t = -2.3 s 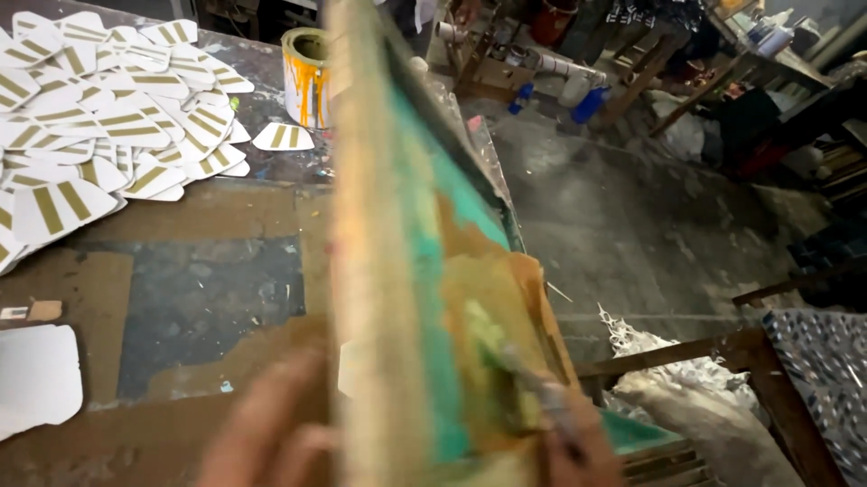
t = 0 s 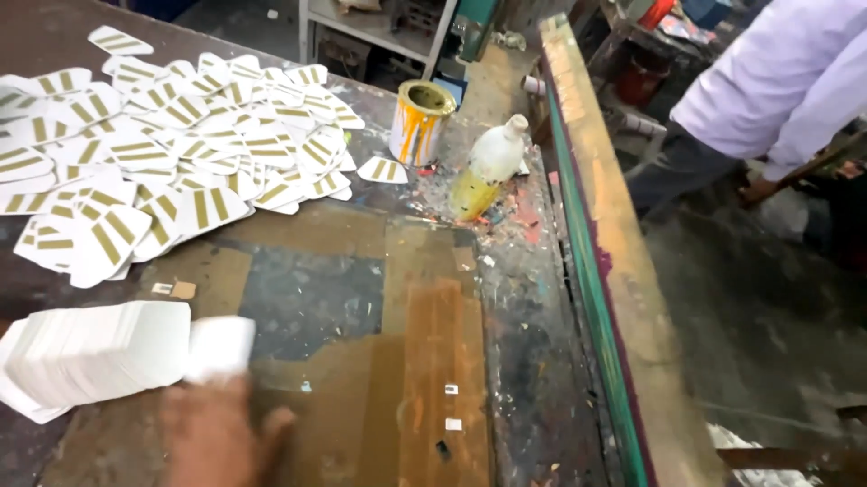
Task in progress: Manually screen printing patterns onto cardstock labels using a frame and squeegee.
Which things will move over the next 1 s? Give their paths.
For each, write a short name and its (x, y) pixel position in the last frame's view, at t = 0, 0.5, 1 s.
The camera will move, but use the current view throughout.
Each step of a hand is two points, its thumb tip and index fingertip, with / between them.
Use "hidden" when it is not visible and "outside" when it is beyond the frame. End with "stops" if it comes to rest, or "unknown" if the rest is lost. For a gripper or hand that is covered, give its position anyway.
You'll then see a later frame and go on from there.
blank white cardstock label: (218, 348) (409, 380) (447, 399)
left hand: (285, 417)/(243, 377) (449, 467)/(427, 393) (426, 464)/(417, 395)

